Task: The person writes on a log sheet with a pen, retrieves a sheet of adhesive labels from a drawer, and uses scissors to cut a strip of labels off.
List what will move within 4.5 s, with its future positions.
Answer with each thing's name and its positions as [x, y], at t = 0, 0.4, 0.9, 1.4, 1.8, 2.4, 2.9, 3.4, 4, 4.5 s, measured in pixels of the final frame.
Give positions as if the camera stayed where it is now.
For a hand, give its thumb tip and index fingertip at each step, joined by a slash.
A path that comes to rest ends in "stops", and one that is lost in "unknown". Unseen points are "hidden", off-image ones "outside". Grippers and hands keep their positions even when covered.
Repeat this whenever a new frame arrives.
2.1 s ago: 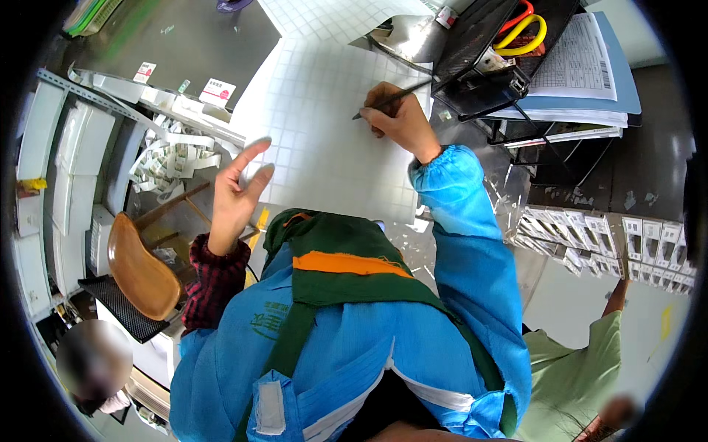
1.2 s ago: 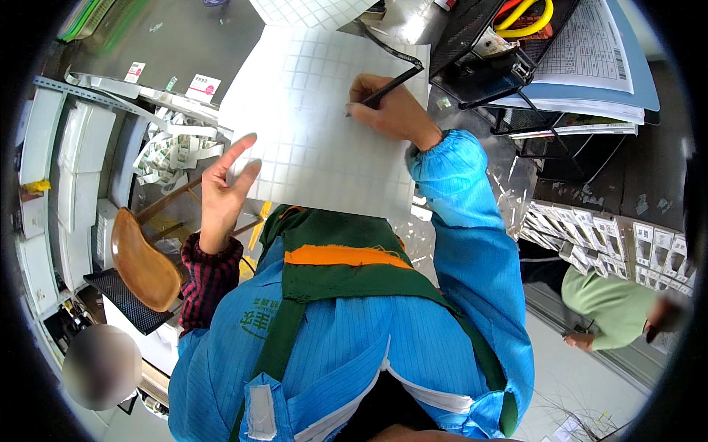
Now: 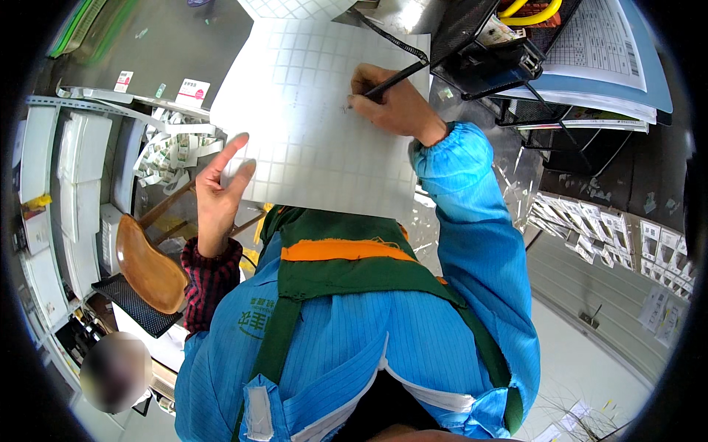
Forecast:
black pen: [388, 83] [390, 88] [390, 87] [417, 68] [393, 48] [378, 37] [371, 33] hidden hidden [425, 84]
white gridded backing sheet: [315, 114] [317, 115] [319, 115] [230, 91] outside outside outside stops
left hand: [250, 167]/[245, 139] [249, 167]/[245, 140] [250, 167]/[246, 139] [147, 200]/[128, 157] [208, 47]/[208, 16] [279, 73]/[261, 39] [318, 181]/[338, 135] [324, 179]/[344, 140] [338, 192]/[353, 143] [462, 243]/[475, 234]
right hand: [354, 102]/[360, 97] [355, 106]/[362, 100] [356, 108]/[362, 101] [390, 60]/[381, 76] [385, 61]/[394, 40] [386, 68]/[377, 41] [376, 71]/[373, 51] [371, 67]/[370, 54] [385, 100]/[391, 78] [531, 227]/[535, 216]

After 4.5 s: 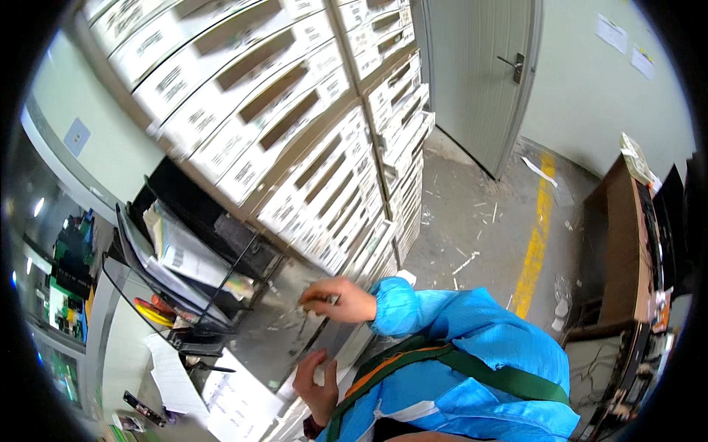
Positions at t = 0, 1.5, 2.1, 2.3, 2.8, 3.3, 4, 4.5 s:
white drawer labeled 银耳 100g: [407, 149] [438, 9] [457, 15] stops
large sheet of green labels: hidden outside outside outside outside outside outside [319, 23]
thin strip of green labels: hidden hidden [411, 6] [411, 6] [400, 10] outside [416, 2] outside
left hand: [332, 362]/[323, 353] [329, 63]/[321, 54] outside outside outside outside outside [398, 218]/[366, 166]
right hand: [311, 308]/[302, 301] [487, 26]/[449, 17] outside outside [408, 8]/[392, 6] outside outside outside

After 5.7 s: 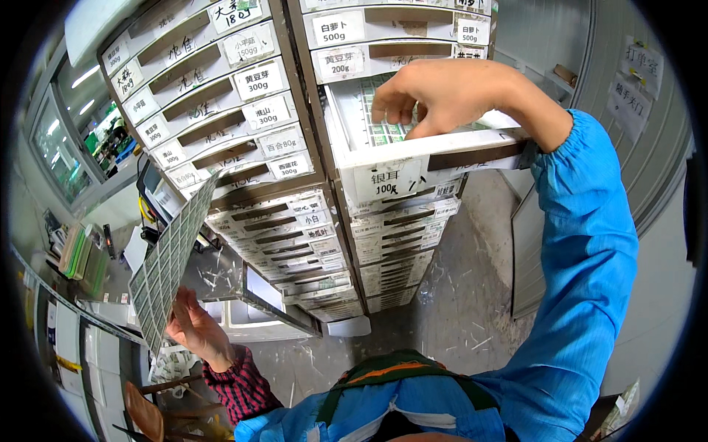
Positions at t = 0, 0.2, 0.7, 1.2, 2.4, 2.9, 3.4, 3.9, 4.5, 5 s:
large sheet of green labels: [169, 263] [168, 275] [160, 294] [138, 251] hidden hidden hidden hidden hidden hidden
narrow sheet of green labels: [382, 114] [381, 109] [428, 100] [429, 47] hidden [276, 274] [174, 345] [171, 306] [176, 301] [178, 298]
scissors with yellow and red handles: hidden hidden hidden hidden hidden [145, 214] [145, 214] [158, 205] hidden hidden
left hand: [174, 304]/[170, 290] [174, 314]/[169, 300] [172, 337]/[166, 327] [151, 328]/[149, 311] [366, 108]/[382, 76] [221, 357]/[248, 321] [199, 368]/[201, 362] [181, 332]/[184, 328] [179, 327]/[185, 322] [182, 325]/[190, 321]
right hand: [412, 133]/[387, 112] [415, 131]/[388, 106] [430, 89]/[412, 79] [483, 5]/[472, 0] [630, 190]/[641, 175] [317, 374]/[300, 377] [197, 351]/[191, 350] [156, 201]/[150, 196] [155, 193]/[156, 189] [152, 180]/[153, 177]

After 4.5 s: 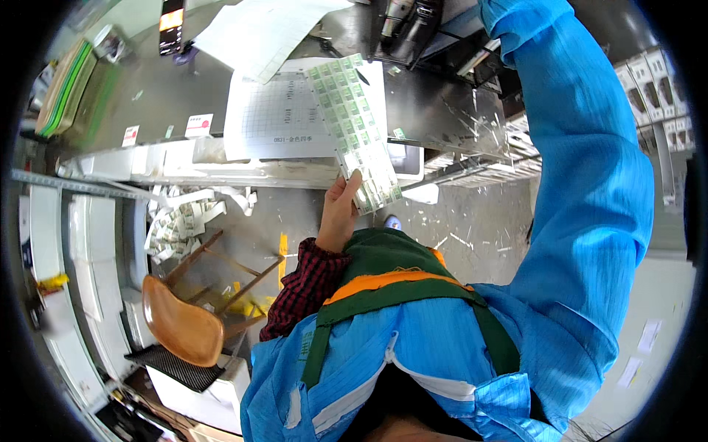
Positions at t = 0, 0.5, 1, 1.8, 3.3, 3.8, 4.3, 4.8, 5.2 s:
narrow sheet of green labels: [353, 133] [380, 130] [406, 145] [397, 143] [405, 158] [403, 160] [409, 166] [410, 168] [413, 170]
scissors with yellow and red handles: hidden hidden hidden [436, 234] [432, 237] [429, 234] [429, 230] [424, 224] [422, 225]
left hand: [356, 177]/[365, 169] [389, 177]/[396, 171] [414, 188]/[418, 181] [422, 191]/[420, 184] [425, 209]/[424, 206] [418, 205]/[417, 199] [422, 193]/[421, 187] [425, 203]/[423, 195] [418, 179]/[418, 175]
right hand: outside outside outside [434, 249]/[434, 241] [427, 247]/[427, 249] [425, 245]/[423, 243] [426, 237]/[423, 238] [420, 233]/[415, 232] [418, 235]/[414, 233]

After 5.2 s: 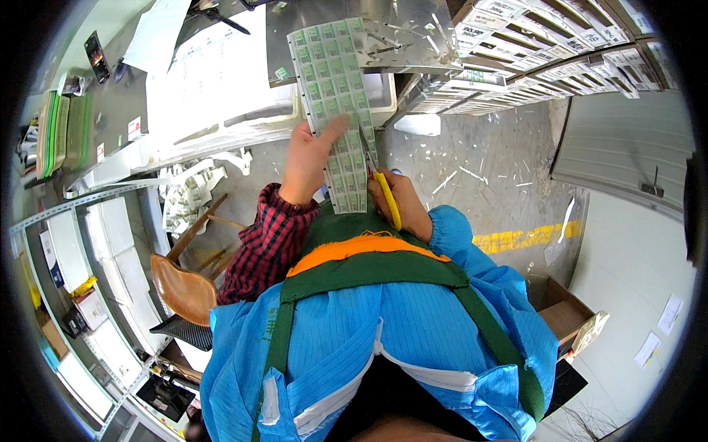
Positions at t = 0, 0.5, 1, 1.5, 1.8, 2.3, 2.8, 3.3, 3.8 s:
narrow sheet of green labels: [336, 110] [344, 119] [347, 125] [351, 138] [343, 139] [346, 139] [341, 144] [339, 143] [315, 121]
scissors with yellow and red handles: [376, 172] [377, 162] [378, 152] [381, 150] [373, 154] [374, 155] [370, 156] [371, 151] [381, 166]
left hand: [342, 120]/[348, 115] [356, 137]/[359, 132] [359, 148]/[364, 148] [355, 148]/[361, 141] [334, 101]/[342, 92] [341, 106]/[346, 95] [326, 109]/[334, 97] [327, 113]/[337, 102] [311, 120]/[322, 107]
right hand: [365, 187]/[367, 184] [364, 172]/[363, 176] [366, 161]/[364, 164] [368, 159]/[369, 164] [361, 166]/[363, 164] [358, 165]/[362, 162] [356, 169]/[360, 163] [357, 169]/[361, 165] [377, 186]/[373, 175]

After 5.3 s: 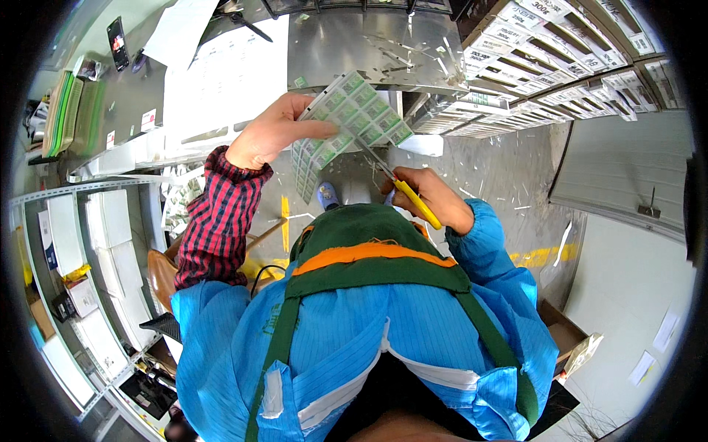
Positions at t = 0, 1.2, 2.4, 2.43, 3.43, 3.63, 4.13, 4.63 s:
narrow sheet of green labels: [332, 133] [343, 128] [353, 135] [352, 135] [334, 121] [330, 110] [316, 100] [289, 80]
scissors with yellow and red handles: [396, 181] [391, 172] [382, 161] [382, 161] [360, 120] [358, 108] [343, 86] [373, 35]
left hand: [334, 130]/[343, 123] [330, 110]/[339, 96] [342, 109]/[349, 98] [342, 109]/[349, 98] [321, 90]/[335, 78] [317, 83]/[333, 71] [292, 64]/[308, 53] [262, 70]/[286, 58]
right hand: [391, 200]/[388, 189] [385, 191]/[384, 177] [361, 172]/[361, 157] [360, 171]/[360, 157] [348, 133]/[348, 133] [346, 122]/[346, 130] [336, 97]/[340, 108] [382, 44]/[390, 30]

